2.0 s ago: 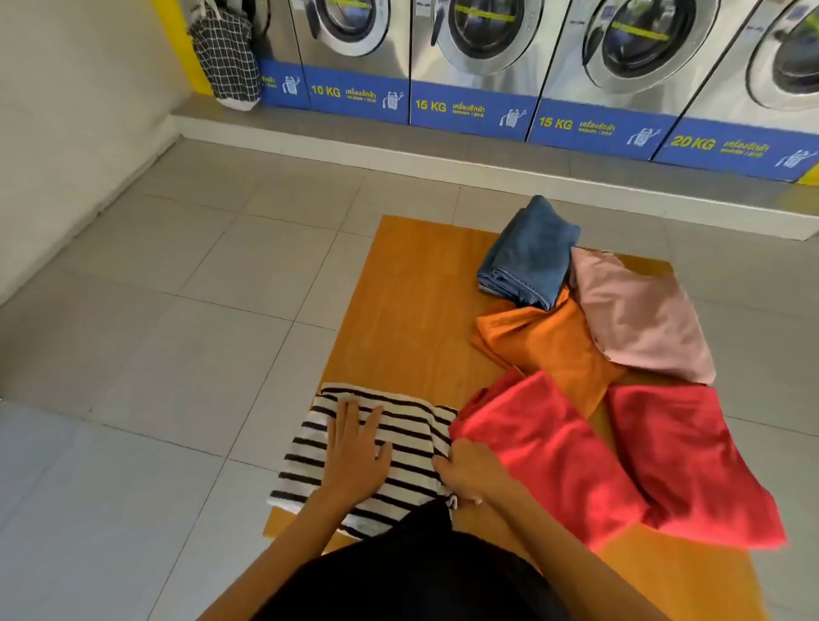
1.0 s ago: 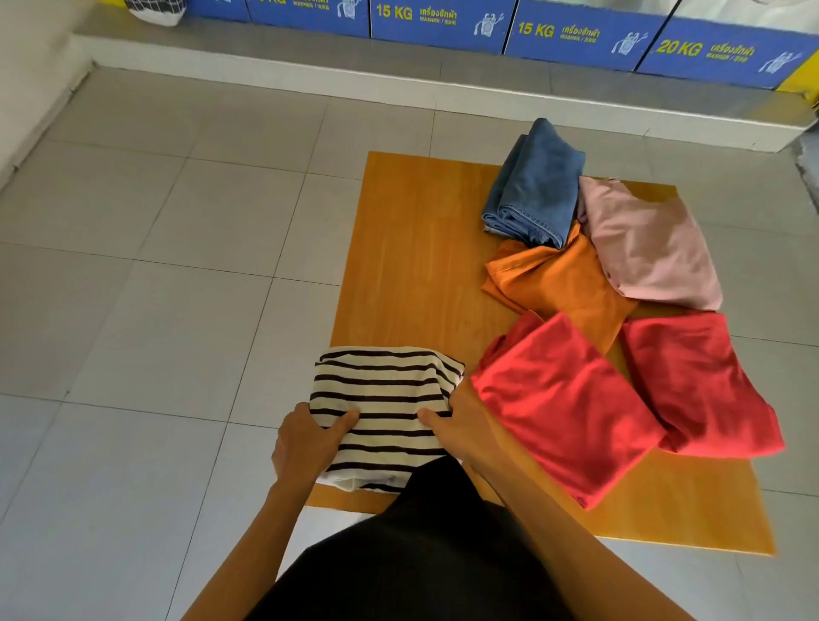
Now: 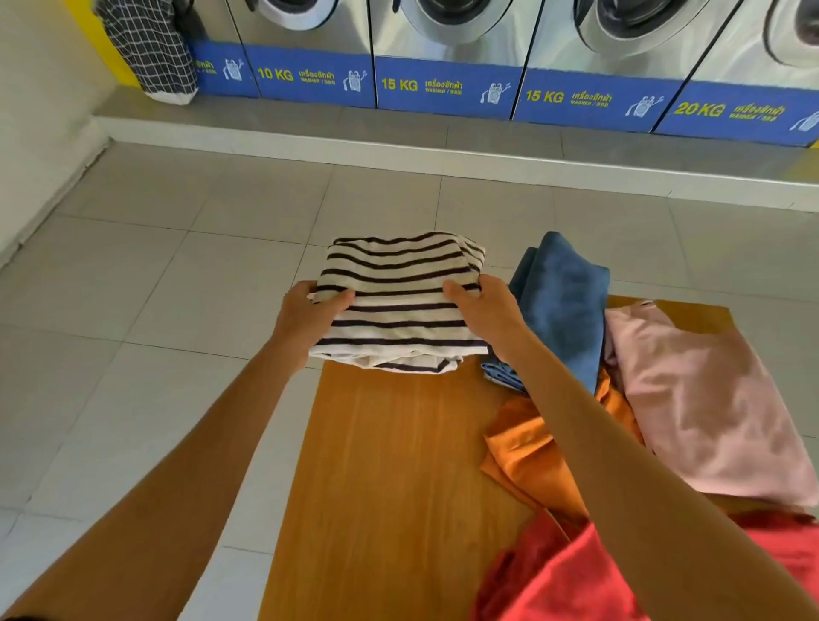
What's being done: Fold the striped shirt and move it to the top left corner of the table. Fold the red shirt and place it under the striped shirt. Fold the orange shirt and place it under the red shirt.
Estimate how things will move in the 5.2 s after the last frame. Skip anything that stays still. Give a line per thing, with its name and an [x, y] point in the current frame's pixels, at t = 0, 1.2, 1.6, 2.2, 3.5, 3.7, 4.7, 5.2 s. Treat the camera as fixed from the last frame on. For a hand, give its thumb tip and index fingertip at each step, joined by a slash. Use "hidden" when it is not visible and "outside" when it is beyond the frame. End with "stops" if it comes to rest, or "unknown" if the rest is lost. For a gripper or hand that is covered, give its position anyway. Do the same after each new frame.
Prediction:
red shirt: [557, 579] outside outside [407, 469] [388, 426] stops
orange shirt: [537, 448] [537, 448] [537, 448] [537, 448] [582, 458] [573, 505] outside [367, 609]
left hand: [351, 289]/[325, 281] [519, 591]/[497, 568] outside [356, 476]/[338, 464] [469, 560]/[474, 530] [491, 597]/[481, 565] outside/[392, 593] [317, 573]/[282, 550]
right hand: [449, 281]/[461, 282] outside outside [478, 433]/[491, 422] [572, 519]/[591, 482] [539, 577]/[564, 533] outside [436, 566]/[463, 542]

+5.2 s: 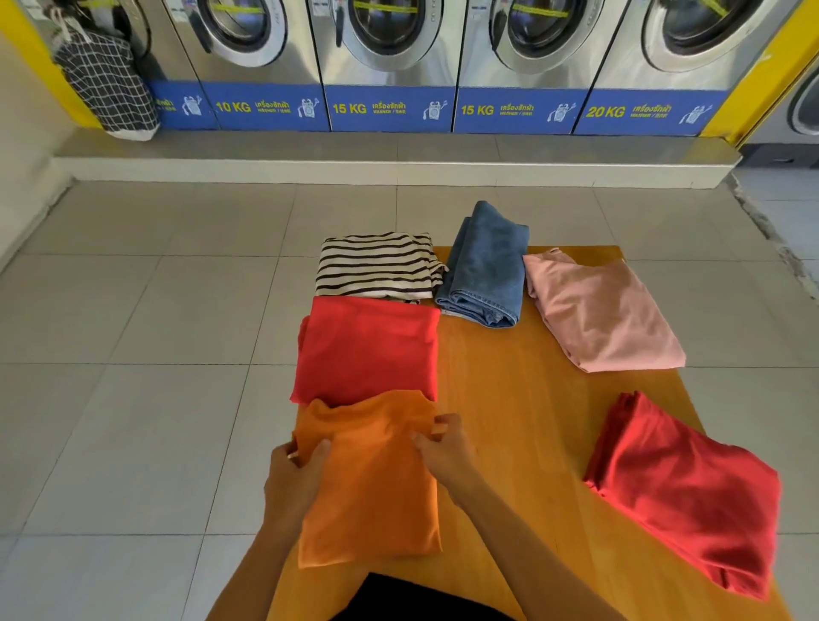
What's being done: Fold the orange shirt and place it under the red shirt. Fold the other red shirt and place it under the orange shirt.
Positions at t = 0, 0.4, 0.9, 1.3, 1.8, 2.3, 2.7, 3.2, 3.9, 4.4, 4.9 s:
orange shirt: [369, 476] [366, 477] [366, 468] [368, 468] [365, 454] stops
darker red shirt: [688, 490] [688, 490] [688, 490] [688, 490] [688, 490] [688, 490] [673, 493] [586, 499] [423, 568] [362, 571] [364, 573]
left hand: [328, 439]/[298, 441] [331, 431]/[315, 406] [346, 449]/[311, 420] [383, 500]/[347, 454] [439, 504]/[426, 465] [597, 465]/[578, 435] [671, 465]/[632, 468] [593, 501]/[555, 499] [390, 591]/[362, 571] [306, 588]/[285, 590] [308, 588]/[279, 592]
right hand: [415, 429]/[434, 418] [387, 457]/[384, 421] [397, 461]/[393, 416] [408, 498]/[405, 453] [472, 512]/[467, 487] [675, 500]/[661, 483] [748, 524]/[765, 543] [646, 503]/[645, 505] [477, 584]/[478, 541] [415, 568]/[424, 545] [413, 567]/[426, 547]

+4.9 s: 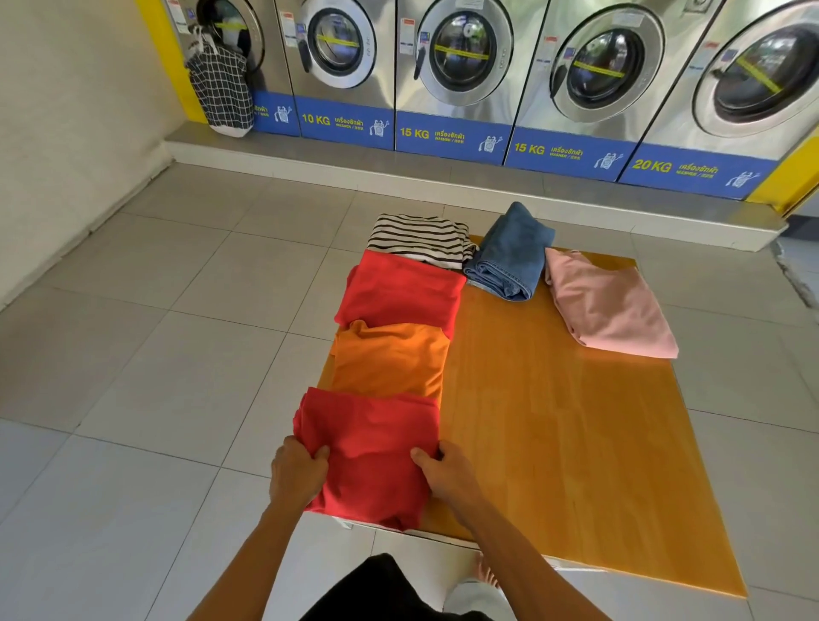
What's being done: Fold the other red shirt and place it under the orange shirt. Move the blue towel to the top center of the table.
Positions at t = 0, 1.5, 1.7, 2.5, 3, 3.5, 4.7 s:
darker red shirt: [370, 455] [331, 445] stops
folded blue denim cloth: [511, 252] [511, 252] [511, 252] [514, 247] [533, 237] stops
pink shirt: [610, 306] [610, 306] [610, 306] [611, 297] [614, 336] stops
left hand: [326, 448]/[302, 450] [512, 352]/[512, 344] [504, 320]/[504, 316] [517, 260]/[503, 278] [520, 245]/[513, 237] [497, 221]/[493, 226] [510, 234]/[497, 209]
right hand: [412, 447]/[424, 446] [557, 382]/[549, 381] [550, 357]/[543, 355] [557, 287]/[571, 273] [552, 339]/[573, 316] stops

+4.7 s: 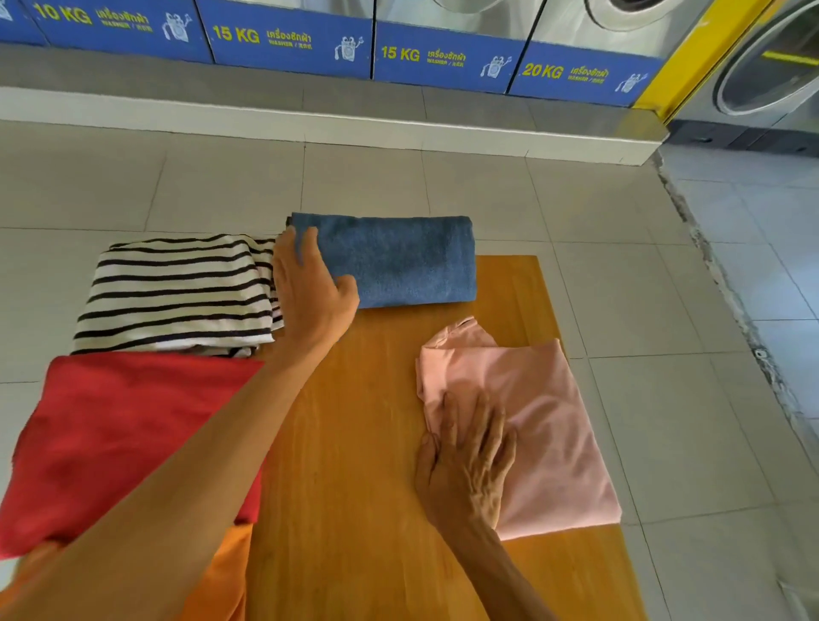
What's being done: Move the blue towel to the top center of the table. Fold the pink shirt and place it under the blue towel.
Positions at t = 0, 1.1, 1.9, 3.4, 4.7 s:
pink shirt: [518, 429] [472, 479] [409, 480] [382, 381] [386, 382]
left hand: [341, 277]/[311, 231] [459, 474]/[440, 473] [365, 449]/[336, 444] [322, 523]/[299, 496] outside
right hand: [431, 440]/[455, 398] [490, 444]/[514, 433] [446, 450]/[478, 433] [440, 370]/[458, 336] [355, 593]/[351, 598]

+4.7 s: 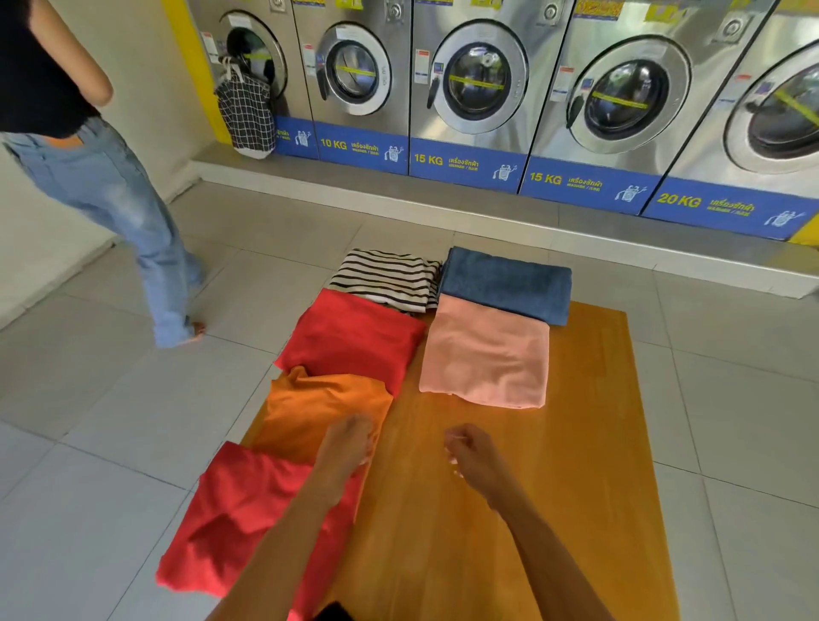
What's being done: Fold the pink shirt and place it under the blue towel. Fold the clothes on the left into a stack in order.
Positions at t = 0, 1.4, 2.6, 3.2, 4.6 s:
red shirt: [354, 339] [352, 334] [380, 260] [357, 246] [357, 246]
orange shirt: [314, 412] [314, 412] [314, 412] [314, 412] [324, 392]
left hand: [369, 420]/[377, 428] [336, 308]/[320, 331] [353, 242]/[346, 261] [297, 303]/[303, 305] [315, 340]/[309, 336]
right hand: [449, 436]/[444, 443] [385, 320]/[399, 341] [431, 262]/[433, 270] [418, 312]/[423, 313] [346, 426]/[350, 463]

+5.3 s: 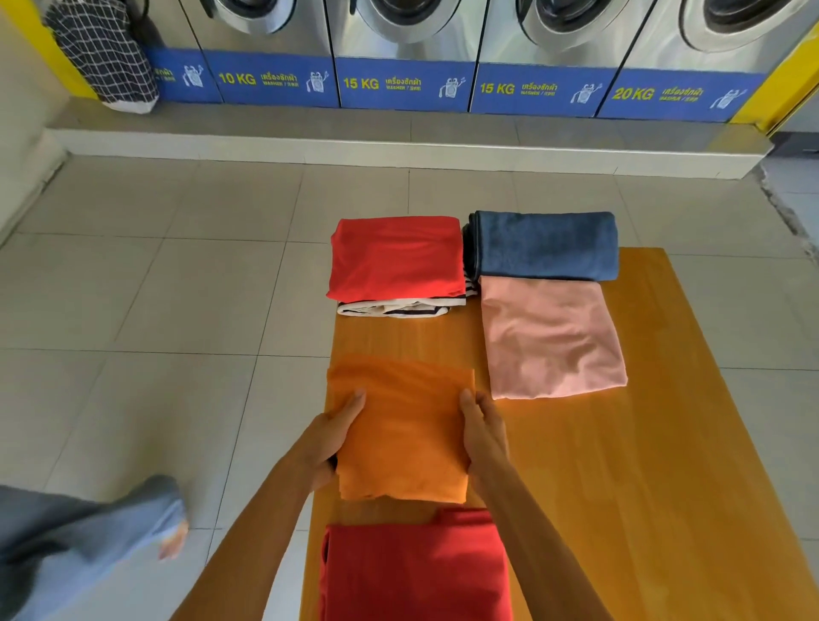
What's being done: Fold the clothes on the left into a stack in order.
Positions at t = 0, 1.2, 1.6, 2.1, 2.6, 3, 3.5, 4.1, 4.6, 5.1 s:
orange shirt: [402, 429] [400, 243] [400, 243] [397, 258] stops
darker red shirt: [415, 572] [415, 572] [415, 572] [415, 572] [415, 600] [399, 522] [398, 538] [406, 464] [395, 223] [394, 250]
left hand: [366, 390]/[361, 401] [359, 224]/[337, 237] [354, 233]/[331, 236] [317, 398]/[317, 398] [377, 548]/[341, 532] [333, 510]/[297, 502] [345, 527]/[315, 521] [335, 428]/[329, 434] [336, 175]/[328, 194] [345, 231]/[337, 248]
right hand: [460, 388]/[455, 402] [444, 228]/[447, 228] [448, 238]/[457, 233] [502, 390]/[501, 386] [469, 572]/[483, 588] [455, 470]/[465, 479] [434, 516]/[447, 517] [448, 436]/[461, 430] [444, 190]/[455, 198] [443, 220]/[446, 232]

